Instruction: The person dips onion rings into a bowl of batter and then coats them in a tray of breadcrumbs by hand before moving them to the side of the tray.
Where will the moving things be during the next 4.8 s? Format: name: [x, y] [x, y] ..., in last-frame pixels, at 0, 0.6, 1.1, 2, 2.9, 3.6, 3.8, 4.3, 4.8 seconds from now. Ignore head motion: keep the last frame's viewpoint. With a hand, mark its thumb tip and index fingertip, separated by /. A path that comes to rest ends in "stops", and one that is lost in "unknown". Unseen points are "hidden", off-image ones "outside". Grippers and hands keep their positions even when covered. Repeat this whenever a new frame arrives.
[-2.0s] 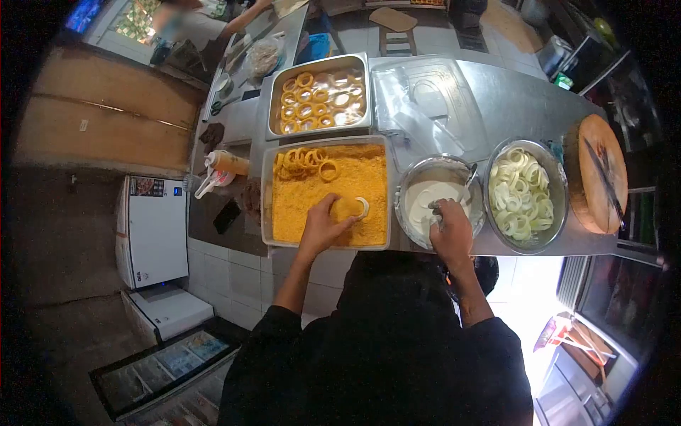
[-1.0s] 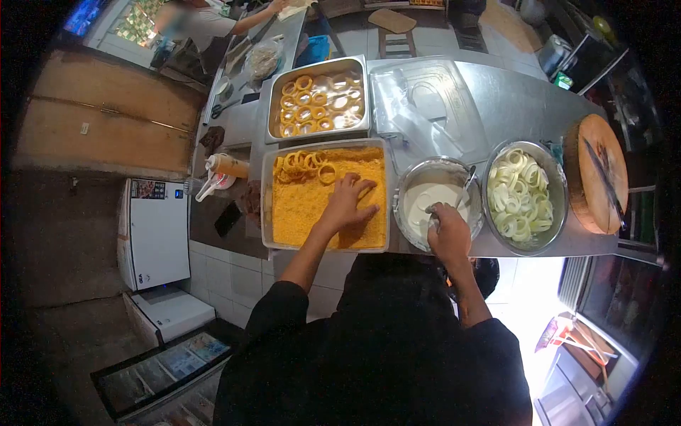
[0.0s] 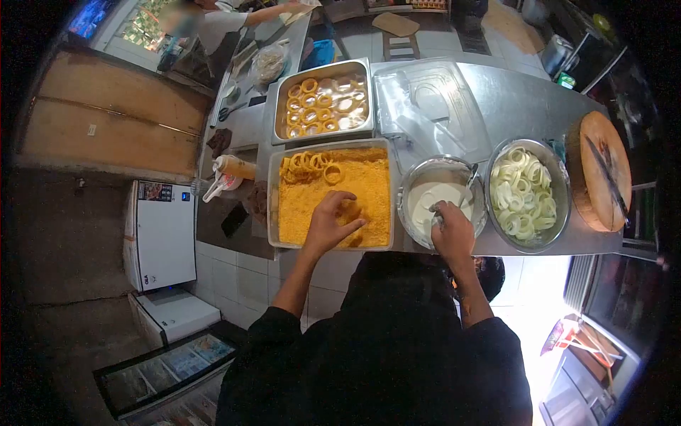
onion ring: [349, 213] [351, 214] [355, 216] [345, 215] [347, 213] [351, 211] [334, 217] [343, 174] [343, 174]
left hand: [364, 222]/[354, 197] [360, 218]/[348, 200] [360, 222]/[350, 202] [357, 220]/[345, 210] [356, 220]/[343, 211] [356, 222]/[348, 214] [346, 212]/[339, 205] [330, 182]/[321, 167] [326, 212]/[317, 205]

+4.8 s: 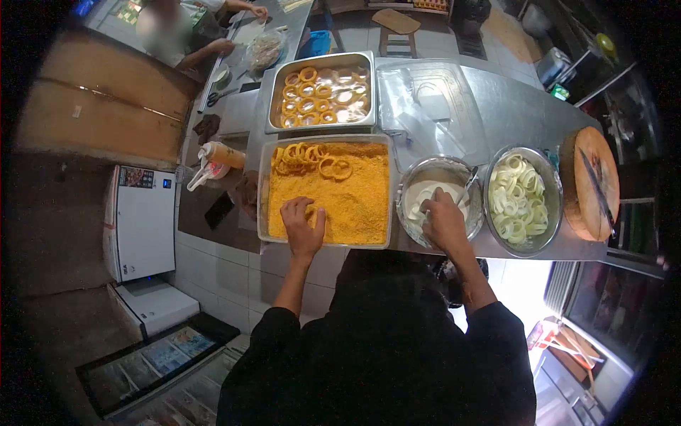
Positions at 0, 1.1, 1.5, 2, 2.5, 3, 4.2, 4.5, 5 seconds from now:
onion ring: hidden [451, 201] [448, 204] [434, 218] [434, 215] [431, 217] [429, 221] [434, 223] [422, 223]
left hand: [322, 207]/[312, 199] [319, 208]/[312, 205] [319, 208]/[311, 206] [319, 209]/[312, 206] [319, 208]/[311, 206] [345, 211]/[338, 192] [342, 202]/[338, 192] [341, 200]/[337, 196] [463, 208]/[462, 194]
right hand: [428, 219]/[426, 212] [442, 205]/[443, 191] [444, 209]/[444, 185] [434, 220]/[433, 208] [431, 221]/[431, 209] [435, 219]/[432, 205] [431, 225]/[428, 211] [436, 227]/[434, 214] [432, 227]/[434, 214]

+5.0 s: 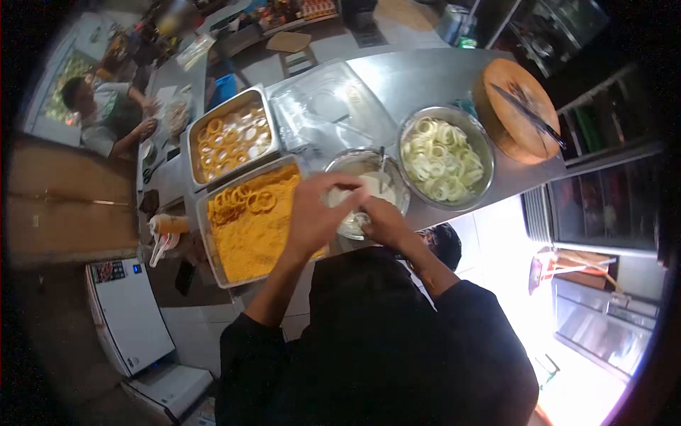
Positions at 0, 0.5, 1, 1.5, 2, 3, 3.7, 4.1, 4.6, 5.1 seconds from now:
onion ring: [361, 219] [355, 217] [359, 227] [286, 225] [280, 229] [280, 229] [280, 229] [279, 228] stops
left hand: [362, 190]/[358, 179] [483, 245]/[486, 228] [287, 208]/[283, 198] [252, 236]/[242, 231] [283, 253]/[253, 234] [288, 226]/[262, 216] [285, 250]/[262, 231] [293, 229]/[269, 210] [297, 234]/[274, 214] [275, 227]/[268, 224]
right hand: [363, 219]/[360, 207] [364, 215]/[361, 200] [365, 221]/[357, 208] [297, 235]/[286, 221] [365, 211]/[359, 200] stops

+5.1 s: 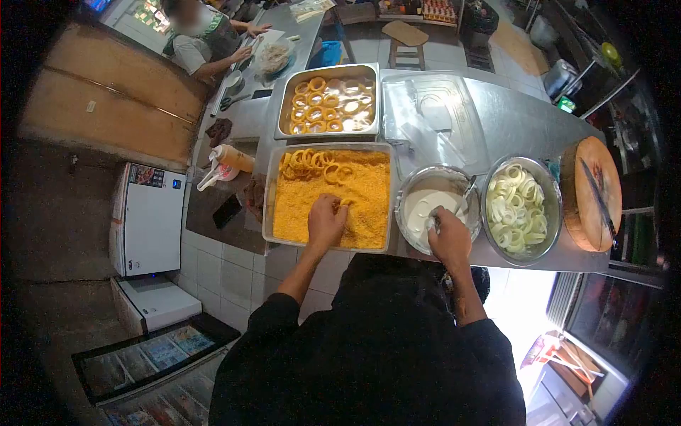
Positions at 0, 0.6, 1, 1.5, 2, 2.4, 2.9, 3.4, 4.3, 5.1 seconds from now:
onion ring: [344, 204] [346, 180] [324, 160] hidden hidden hidden hidden hidden hidden hidden
onion ring: hidden hidden hidden hidden [430, 234] [437, 228] [438, 226] [445, 232] [452, 232] [322, 215]
left hand: [345, 205]/[338, 199] [352, 182]/[346, 172] [329, 164]/[322, 147] [329, 208]/[323, 196] [319, 206]/[312, 201] [317, 206]/[312, 202] [306, 207]/[288, 201] [355, 220]/[329, 200] [299, 232]/[296, 219] [310, 235]/[291, 214]
right hand: [432, 225]/[435, 212] [433, 226]/[435, 213] [432, 225]/[436, 213] [432, 223]/[430, 211] [433, 237]/[427, 220] [432, 232]/[431, 220] [436, 226]/[436, 212] [437, 233]/[439, 219] [440, 232]/[445, 218] [378, 206]/[374, 195]

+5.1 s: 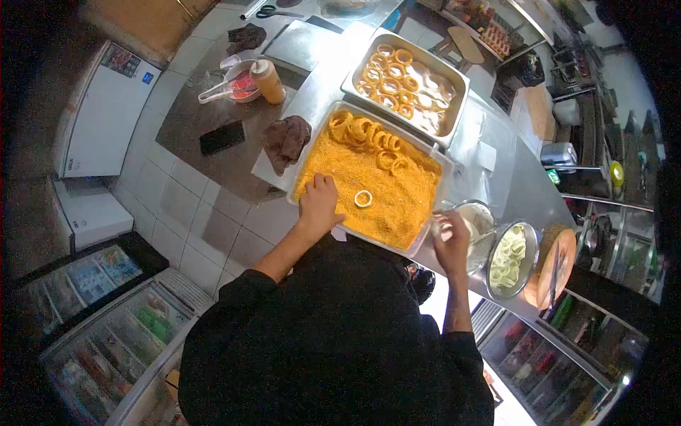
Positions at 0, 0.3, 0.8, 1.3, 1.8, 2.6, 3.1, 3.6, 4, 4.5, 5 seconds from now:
left hand: [340, 212]/[326, 182] [358, 206]/[364, 182] [353, 199]/[357, 180] [394, 222]/[408, 211] [373, 196]/[378, 182] [384, 221]/[391, 196] [352, 202]/[350, 179] [380, 217]/[374, 195] [379, 215]/[368, 188] [358, 194]/[353, 179] [353, 193]/[349, 177]
right hand: [435, 222]/[437, 211] [468, 236]/[470, 228] [462, 250]/[465, 238] [458, 246]/[460, 238] stops

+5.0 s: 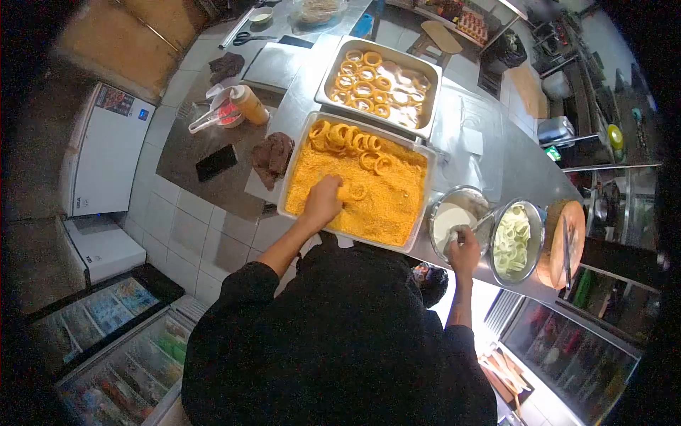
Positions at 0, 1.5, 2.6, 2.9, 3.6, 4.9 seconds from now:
onion ring: [358, 192] [365, 205] [356, 190] [361, 141] [370, 143] [370, 143]
left hand: [342, 198]/[336, 183] [361, 209]/[351, 186] [367, 198]/[357, 190] [369, 147]/[358, 139] [363, 177]/[359, 161] [336, 190]/[333, 183]
right hand: [455, 238]/[455, 226] [454, 236]/[455, 228] [454, 239]/[455, 227] [455, 238]/[458, 226] [439, 230]/[445, 212] [448, 237]/[453, 221]

